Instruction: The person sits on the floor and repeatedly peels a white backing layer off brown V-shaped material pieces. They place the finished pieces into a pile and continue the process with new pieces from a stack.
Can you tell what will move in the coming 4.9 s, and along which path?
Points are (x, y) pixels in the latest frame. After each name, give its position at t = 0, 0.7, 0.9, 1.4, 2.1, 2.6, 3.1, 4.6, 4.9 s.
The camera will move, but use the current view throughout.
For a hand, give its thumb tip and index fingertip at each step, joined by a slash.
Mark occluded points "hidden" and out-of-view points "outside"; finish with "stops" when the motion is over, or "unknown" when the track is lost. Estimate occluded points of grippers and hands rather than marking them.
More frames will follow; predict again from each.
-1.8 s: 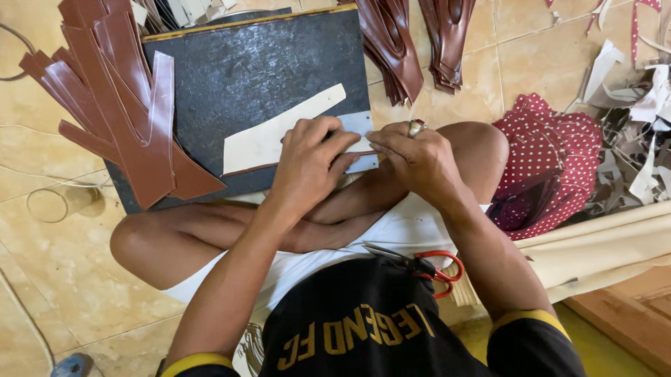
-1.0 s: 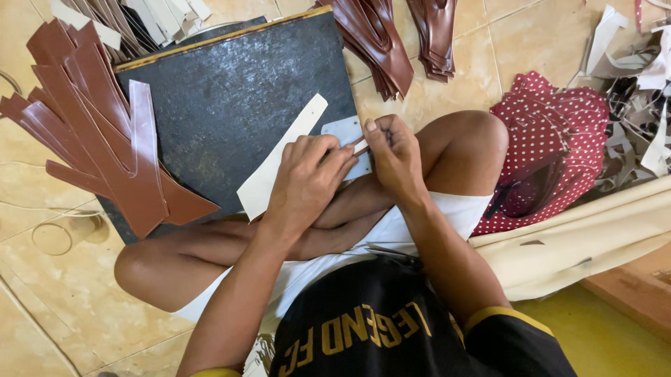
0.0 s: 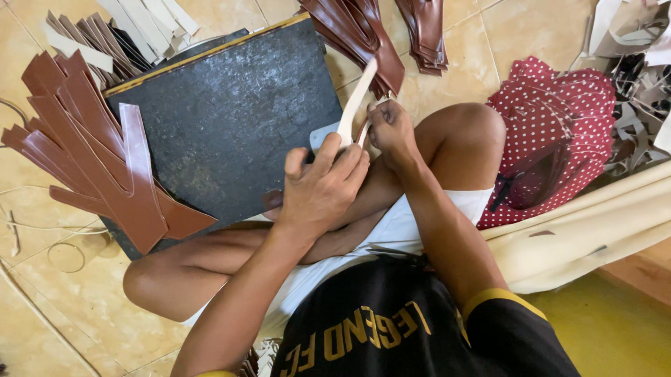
brown V-shaped piece with white backing: (347, 128) (333, 164) (333, 165) (338, 166) (338, 171) (334, 172) (344, 176) (352, 126) (352, 127)
left hand: (356, 162)/(359, 154) (332, 174)/(321, 146) (334, 174)/(321, 146) (333, 176)/(333, 166) (332, 175)/(328, 166) (333, 177)/(320, 163) (326, 174)/(327, 155) (340, 173)/(347, 159) (347, 174)/(345, 167)
right hand: (370, 105)/(372, 116) (352, 161)/(350, 139) (343, 167)/(336, 150) (351, 163)/(346, 145) (358, 170)/(343, 153) (366, 167)/(336, 162) (350, 164)/(374, 121) (364, 137)/(358, 140) (359, 134)/(356, 139)

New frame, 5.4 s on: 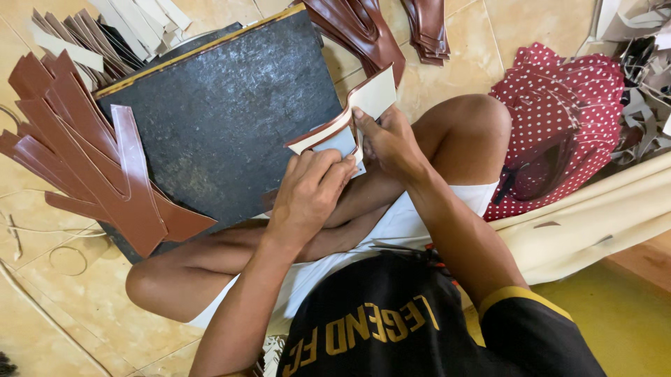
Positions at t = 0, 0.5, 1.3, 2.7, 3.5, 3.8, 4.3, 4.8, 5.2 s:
brown V-shaped piece with white backing: (353, 112) (358, 104) (262, 178) (245, 199) (335, 194) (342, 186) (363, 161) (370, 151) (411, 159)
left hand: (354, 174)/(352, 163) (360, 184)/(360, 166) (240, 185)/(181, 161) (327, 167)/(328, 158) (346, 162)/(343, 154) (351, 163)/(345, 155) (352, 167)/(347, 162) (355, 173)/(355, 164) (369, 195)/(351, 131)
right hand: (357, 111)/(358, 108) (357, 99)/(355, 102) (343, 151)/(340, 142) (365, 159)/(341, 155) (358, 117)/(360, 131) (355, 110)/(359, 124) (357, 98)/(370, 104) (373, 81)/(376, 88) (479, 49)/(449, 58)

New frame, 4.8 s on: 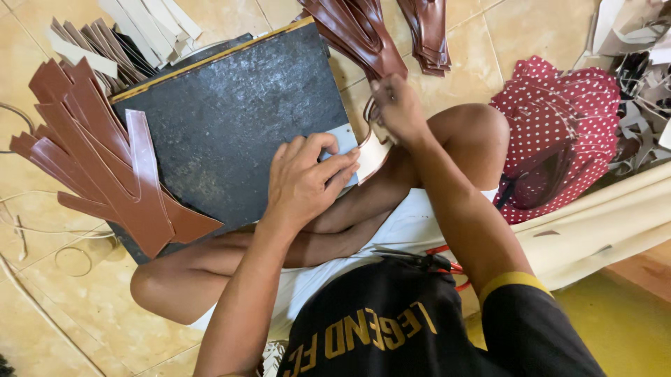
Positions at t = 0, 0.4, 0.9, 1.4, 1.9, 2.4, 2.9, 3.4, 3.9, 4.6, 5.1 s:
brown V-shaped piece with white backing: (370, 152) (407, 150) (359, 132) (368, 35) stops
brown V-shaped piece with white backing: (180, 218) (180, 218) (180, 218) (180, 218) (180, 218) (180, 218) (221, 164) (295, 173) (330, 165) (350, 165) (364, 165)
brown V-shaped piece with white backing: (139, 206) (139, 206) (139, 206) (139, 206) (132, 179) (120, 163) (70, 197) (159, 139) (187, 135) stops
left hand: (355, 171)/(355, 161) (368, 190)/(352, 128) (361, 167)/(330, 113) (133, 182)/(76, 174) (138, 171)/(116, 167) (118, 164)/(117, 161) outside/(4, 223) (226, 154)/(208, 138) (336, 156)/(330, 141) (351, 153)/(343, 150) (350, 160)/(343, 156)
right hand: (374, 86)/(376, 92) (474, 47)/(446, 55) (377, 145)/(375, 128) (373, 94)/(382, 75) (386, 129)/(386, 117) (274, 189)/(268, 150) (272, 152)/(260, 140) (356, 171)/(338, 163) (352, 142)/(340, 136) (359, 114)/(366, 122) (359, 109)/(362, 122)

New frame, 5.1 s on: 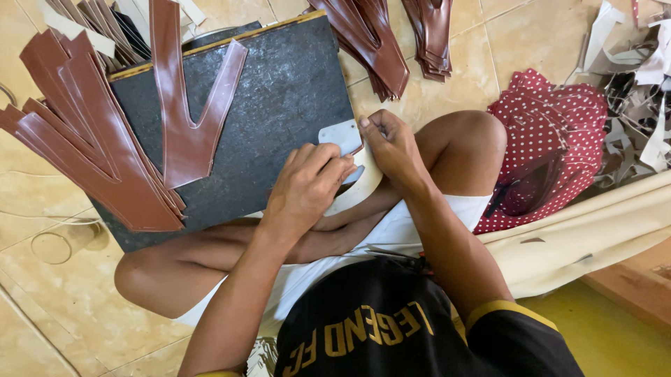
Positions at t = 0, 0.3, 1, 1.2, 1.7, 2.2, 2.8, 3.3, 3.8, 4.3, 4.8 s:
brown V-shaped piece with white backing: (366, 176) (368, 164) (365, 163) (366, 165) (525, 89) (304, 191) (244, 177) (254, 177) (278, 172) (318, 126) (343, 134)
left hand: (353, 171)/(347, 166) (355, 172)/(350, 167) (363, 170)/(353, 169) (367, 176)/(369, 163) (381, 188)/(381, 171) (269, 181)/(268, 165) (338, 169)/(336, 156) (334, 173)/(340, 164) (350, 165)/(349, 152) (361, 160)/(357, 155) (363, 168)/(367, 158)
right hand: (362, 121)/(363, 133) (361, 121)/(364, 134) (354, 120)/(363, 128) (357, 119)/(366, 125) (584, 94)/(565, 96) (385, 167)/(386, 155) (362, 163)/(350, 153) (379, 156)/(363, 140) (368, 122)/(367, 136) (366, 116)/(366, 133) (379, 105)/(377, 117)

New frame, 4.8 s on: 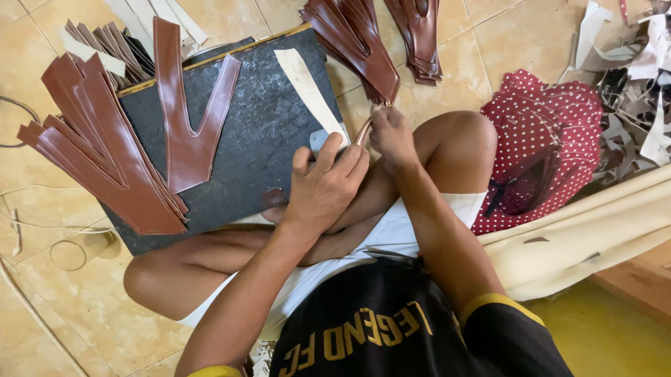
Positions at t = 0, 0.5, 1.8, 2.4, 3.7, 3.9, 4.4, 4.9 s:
brown V-shaped piece with white backing: (338, 131) (342, 151) (357, 152) (357, 148) (364, 119) (364, 116) (441, 51) (259, 171)
left hand: (357, 163)/(360, 153) (340, 168)/(337, 144) (339, 166)/(333, 152) (336, 166)/(333, 156) (359, 168)/(350, 167) (359, 168)/(348, 168) (361, 169)/(360, 143) (228, 161)/(183, 133)
right hand: (376, 105)/(375, 117) (359, 129)/(378, 115) (365, 153)/(361, 134) (375, 167)/(356, 154) (362, 115)/(359, 127) (361, 112)/(359, 120) (437, 47)/(438, 39) (348, 145)/(351, 129)

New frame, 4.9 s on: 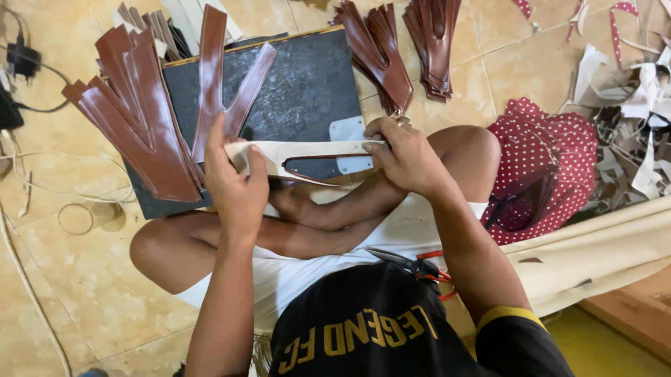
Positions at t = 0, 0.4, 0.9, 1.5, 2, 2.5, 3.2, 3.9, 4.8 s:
brown V-shaped piece with white backing: (281, 157) (272, 168) (271, 172) (281, 194) (341, 192) (356, 185) (371, 165) (380, 156) (393, 209)
left hand: (254, 145)/(221, 112) (348, 160)/(345, 140) (341, 162)/(342, 154) (358, 149)/(351, 143) (359, 150)/(352, 145) (364, 150)/(350, 146) (371, 152)/(359, 150) (391, 213)/(375, 160) (381, 167)/(392, 134)
right hand: (364, 144)/(368, 130) (358, 147)/(357, 136) (377, 159)/(361, 147) (375, 121)/(373, 130) (374, 115)/(373, 127) (367, 121)/(369, 133) (375, 129)/(383, 133) (486, 115)/(479, 118) (405, 212)/(409, 185)

